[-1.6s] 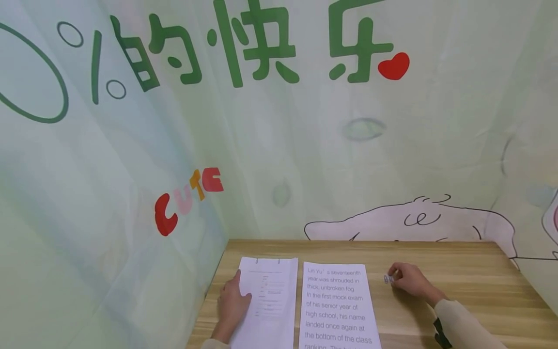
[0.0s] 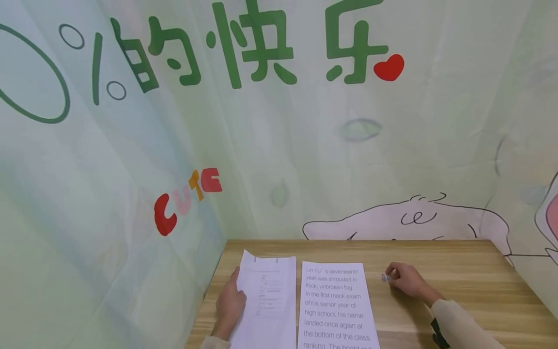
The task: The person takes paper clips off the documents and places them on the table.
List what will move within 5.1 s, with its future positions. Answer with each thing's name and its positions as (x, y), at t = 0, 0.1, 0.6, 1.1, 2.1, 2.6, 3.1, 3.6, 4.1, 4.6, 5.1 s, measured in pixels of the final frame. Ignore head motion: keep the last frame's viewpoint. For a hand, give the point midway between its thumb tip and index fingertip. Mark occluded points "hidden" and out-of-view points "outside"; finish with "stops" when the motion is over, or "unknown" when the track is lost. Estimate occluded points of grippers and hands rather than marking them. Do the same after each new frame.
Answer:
stack of white small-print documents: (264, 303) (262, 302) (255, 296) (259, 287) (295, 287) (303, 290) (313, 293) (325, 297) (336, 295) (340, 295) (342, 294)
green paper clip: (276, 261) (276, 259) (268, 253) (272, 239) (306, 235) (315, 237) (325, 241) (337, 247) (346, 247) (351, 248) (354, 248)
pale green paper clip: (255, 260) (254, 257) (247, 248) (248, 237) (280, 234) (289, 235) (298, 239) (309, 243) (318, 244) (323, 243) (326, 243)
left hand: (228, 277) (227, 275) (219, 269) (221, 263) (253, 262) (261, 263) (270, 267) (281, 271) (290, 271) (294, 271) (296, 271)
right hand: (376, 276) (377, 276) (380, 271) (377, 265) (365, 248) (356, 244) (350, 242) (348, 239) (340, 241) (339, 244) (341, 247)

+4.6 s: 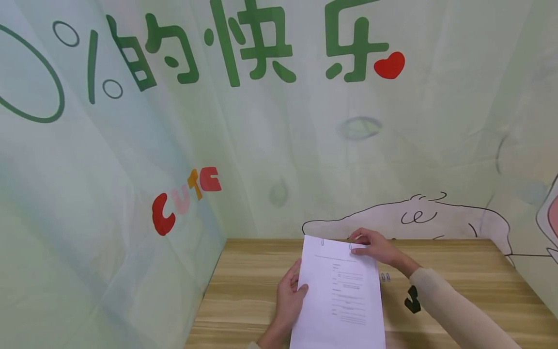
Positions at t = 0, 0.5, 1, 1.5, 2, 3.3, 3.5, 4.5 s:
green paper clip: (350, 247) (354, 248) (355, 248) (359, 248) (358, 246) (360, 242) (361, 240) (377, 240)
right hand: (339, 244) (340, 247) (341, 247) (344, 249) (343, 246) (345, 242) (346, 241) (361, 240)

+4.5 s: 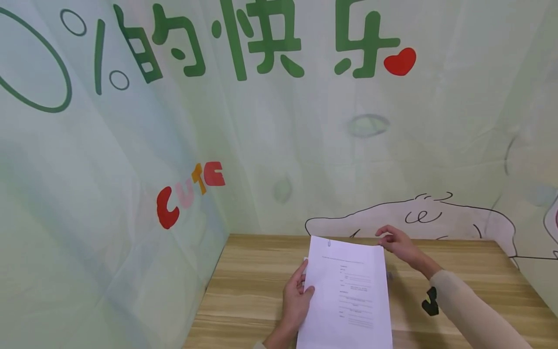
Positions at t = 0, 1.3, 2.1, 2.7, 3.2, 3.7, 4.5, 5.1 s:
green paper clip: (381, 238) (397, 261) (398, 272) (396, 274) stops
right hand: (365, 238) (382, 258) (386, 269) (385, 272) (383, 273) (383, 268) (370, 245) (355, 235)

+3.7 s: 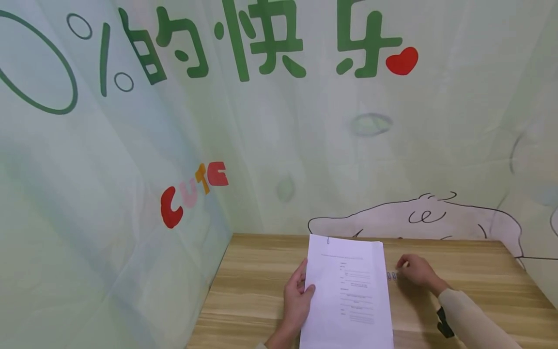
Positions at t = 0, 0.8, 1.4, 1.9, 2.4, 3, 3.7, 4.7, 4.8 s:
stack of white small-print documents: (346, 293) (350, 295) (354, 296) (356, 296) (356, 298) (360, 297) stops
pale green paper clip: (328, 240) (332, 242) (336, 244) (337, 245) (338, 245) (343, 246) stops
left hand: (300, 270) (304, 271) (307, 272) (309, 273) (309, 274) stops
right hand: (387, 268) (373, 245) (358, 235) (353, 230) (344, 231) (338, 234) (330, 243) stops

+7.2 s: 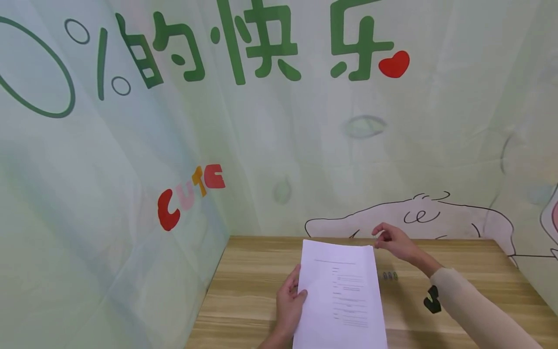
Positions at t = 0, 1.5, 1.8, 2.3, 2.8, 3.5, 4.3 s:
stack of white small-print documents: (339, 296) (318, 293) (314, 292) (306, 293) (299, 291) (287, 290) (280, 294)
pale green paper clip: (379, 235) (398, 246) (403, 250) (408, 254) (410, 259) (411, 264) (406, 268)
left hand: (292, 276) (272, 272) (269, 271) (262, 273) (255, 269) (245, 270) (239, 273)
right hand: (361, 238) (380, 248) (386, 253) (390, 257) (394, 261) (395, 265) (392, 271)

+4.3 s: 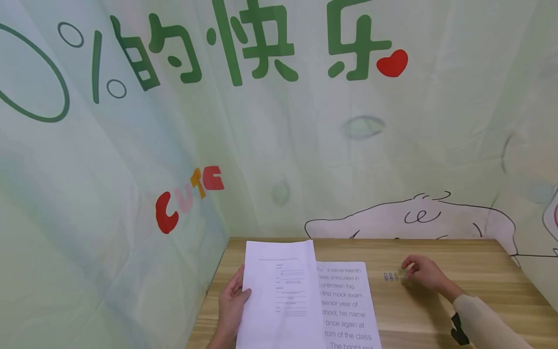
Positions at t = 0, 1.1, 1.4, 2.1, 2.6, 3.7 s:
stack of white small-print documents: (280, 296) (266, 296) (266, 296) (265, 297) (261, 300) (260, 304)
left hand: (238, 275) (224, 277) (223, 278) stops

